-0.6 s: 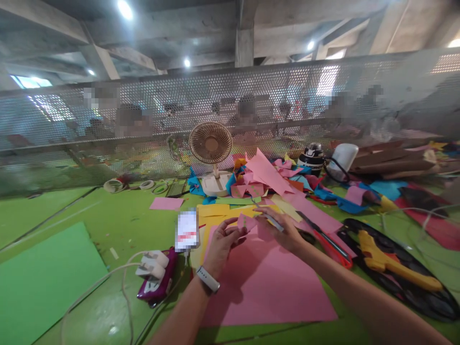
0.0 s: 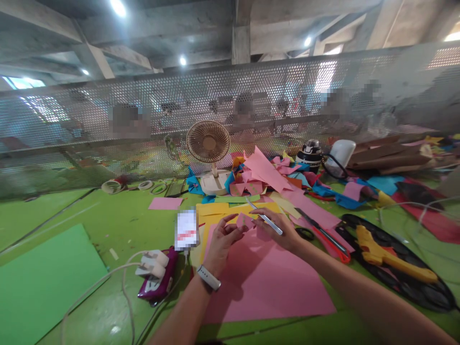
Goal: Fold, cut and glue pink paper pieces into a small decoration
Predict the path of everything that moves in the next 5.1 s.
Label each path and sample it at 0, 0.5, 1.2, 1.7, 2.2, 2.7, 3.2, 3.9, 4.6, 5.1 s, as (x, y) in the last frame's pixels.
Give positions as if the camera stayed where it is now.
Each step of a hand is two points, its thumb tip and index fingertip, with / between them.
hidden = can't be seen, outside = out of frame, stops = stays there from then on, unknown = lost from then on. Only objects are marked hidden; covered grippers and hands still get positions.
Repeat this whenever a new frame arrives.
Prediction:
metal tweezers: (265, 218) (266, 217) (268, 214) (274, 208) (273, 212) (282, 247) stops
small folded pink paper piece: (244, 222) (245, 223) (247, 223) (242, 229) (244, 234) (248, 233) (249, 230) (236, 210) (235, 210) (238, 213)
left hand: (243, 228)/(236, 217) (243, 229)/(237, 215) (242, 227)/(237, 213) (243, 226)/(244, 232) (246, 233)/(245, 242) (250, 235)/(248, 235) (248, 233)/(249, 225) (230, 216)/(227, 206) stops
right hand: (258, 222)/(251, 213) (258, 221)/(251, 212) (259, 219)/(253, 209) (264, 216)/(257, 205) (270, 215)/(259, 209) (294, 240)/(280, 233) (308, 222)/(304, 220) (288, 230)/(285, 234) (281, 235)/(286, 238) (272, 237)/(279, 240)

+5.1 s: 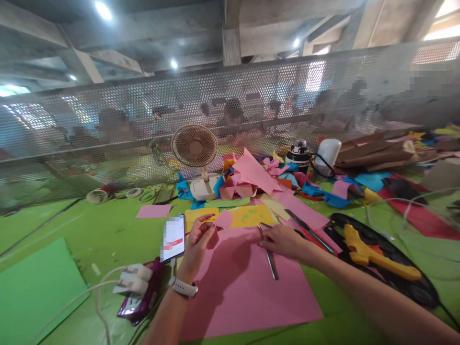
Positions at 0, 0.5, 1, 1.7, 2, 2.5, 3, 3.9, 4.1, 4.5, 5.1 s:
metal tweezers: (269, 253) (269, 253) (267, 259) (260, 260) stops
right hand: (261, 242)/(268, 245) (259, 244)/(266, 247) (259, 246)/(258, 241) (267, 251)/(260, 254) (268, 246)/(258, 246) (314, 228)/(313, 229) (282, 250)/(273, 247) (265, 249)/(258, 249) (265, 249)/(257, 249) (265, 250)/(255, 249) (280, 226)/(279, 228)

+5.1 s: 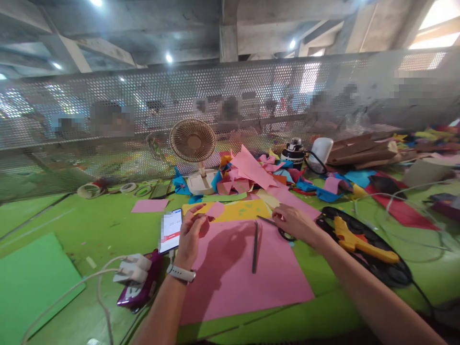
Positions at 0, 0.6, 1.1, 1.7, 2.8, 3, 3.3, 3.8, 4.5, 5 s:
small folded pink paper piece: (215, 211) (216, 211) (213, 211) (217, 212) (223, 215) (225, 216) (225, 217) (228, 218) (230, 223) (233, 229)
left hand: (206, 216)/(203, 207) (205, 216)/(204, 206) (203, 216)/(204, 207) (207, 216)/(206, 207) (213, 220)/(213, 210) (214, 221)/(215, 210) (213, 220)/(214, 211) (215, 222)/(218, 212) (221, 224)/(223, 215) (225, 233)/(227, 218)
right hand: (275, 218)/(274, 220) (282, 225)/(281, 224) (278, 225)/(273, 223) (278, 207)/(288, 184) (301, 226)/(301, 229) (300, 237)/(298, 239) (316, 208)/(315, 197) (265, 241)/(254, 239) unknown

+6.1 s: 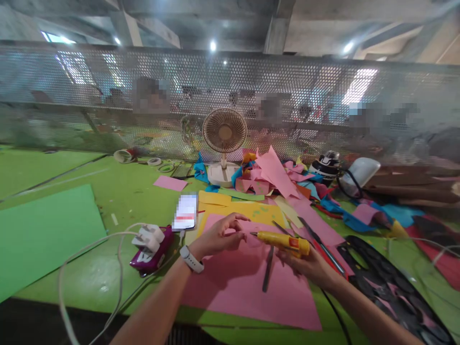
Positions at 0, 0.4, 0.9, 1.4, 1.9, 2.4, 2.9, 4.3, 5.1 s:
metal tweezers: (269, 265) (269, 265) (269, 265) (269, 265) (269, 265) (269, 265) (269, 265) (269, 265) (263, 228)
small folded pink paper piece: (249, 231) (250, 233) (251, 236) (251, 237) (251, 238) (251, 238) (250, 239) (227, 201) (227, 202)
yellow hot glue gun: (283, 242) (283, 243) (282, 244) (281, 245) (282, 245) (281, 245) (280, 253) (396, 295) (396, 295)
left hand: (246, 233)/(248, 225) (248, 234)/(252, 226) (248, 234)/(252, 232) (248, 235)/(253, 234) (249, 236)/(252, 238) (249, 236)/(253, 239) (250, 236)/(256, 235) (221, 205)/(225, 198) (220, 206)/(224, 200)
right hand: (279, 255)/(275, 253) (278, 257)/(275, 254) (277, 257)/(275, 255) (275, 257)/(274, 256) (275, 257)/(275, 257) (277, 259)/(274, 257) (277, 262)/(281, 262) (281, 257)/(273, 259) (254, 230)/(255, 233)

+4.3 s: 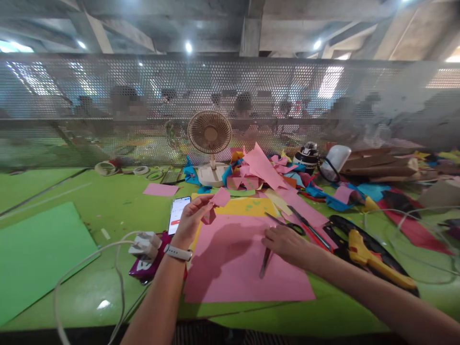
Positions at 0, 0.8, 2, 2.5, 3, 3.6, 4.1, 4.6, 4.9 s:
metal tweezers: (267, 255) (259, 218) (243, 208) (242, 209) (261, 206) (261, 203) (265, 204) (260, 205) (260, 204)
small folded pink paper piece: (219, 199) (219, 200) (221, 202) (222, 204) (228, 205) (237, 218) (239, 221) stops
left hand: (214, 204)/(217, 197) (213, 204)/(217, 199) (214, 206)/(218, 202) (216, 206)/(219, 202) (221, 208)/(225, 205) (232, 219)/(234, 215) (233, 220)/(236, 210) (237, 227)/(240, 218) (237, 226)/(240, 217)
right hand: (275, 244)/(268, 247) (248, 223)/(249, 226) (231, 212)/(233, 216) (231, 211)/(233, 216) (249, 209)/(248, 211) (250, 206)/(248, 203) (250, 207)/(250, 204) (246, 209)/(246, 206) (245, 209)/(246, 207)

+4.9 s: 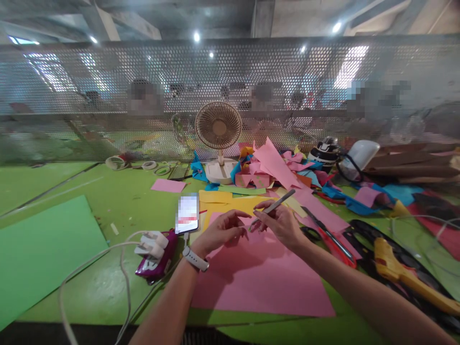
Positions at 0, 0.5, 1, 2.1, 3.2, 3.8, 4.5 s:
metal tweezers: (274, 206) (276, 207) (277, 207) (273, 222) (280, 214) (279, 218) (283, 214)
small folded pink paper piece: (249, 226) (250, 225) (251, 225) (251, 227) (231, 214) (253, 219) (249, 215)
left hand: (248, 229)/(251, 219) (247, 226)/(250, 216) (248, 226)/(250, 216) (247, 226)/(248, 214) (216, 202)/(220, 211) (246, 217)/(247, 221) (243, 216)/(243, 219)
right hand: (257, 211)/(257, 208) (259, 209)/(259, 207) (260, 210)/(260, 207) (257, 218)/(253, 208) (263, 210)/(263, 199) (261, 212)/(261, 201) (269, 205)/(266, 196)

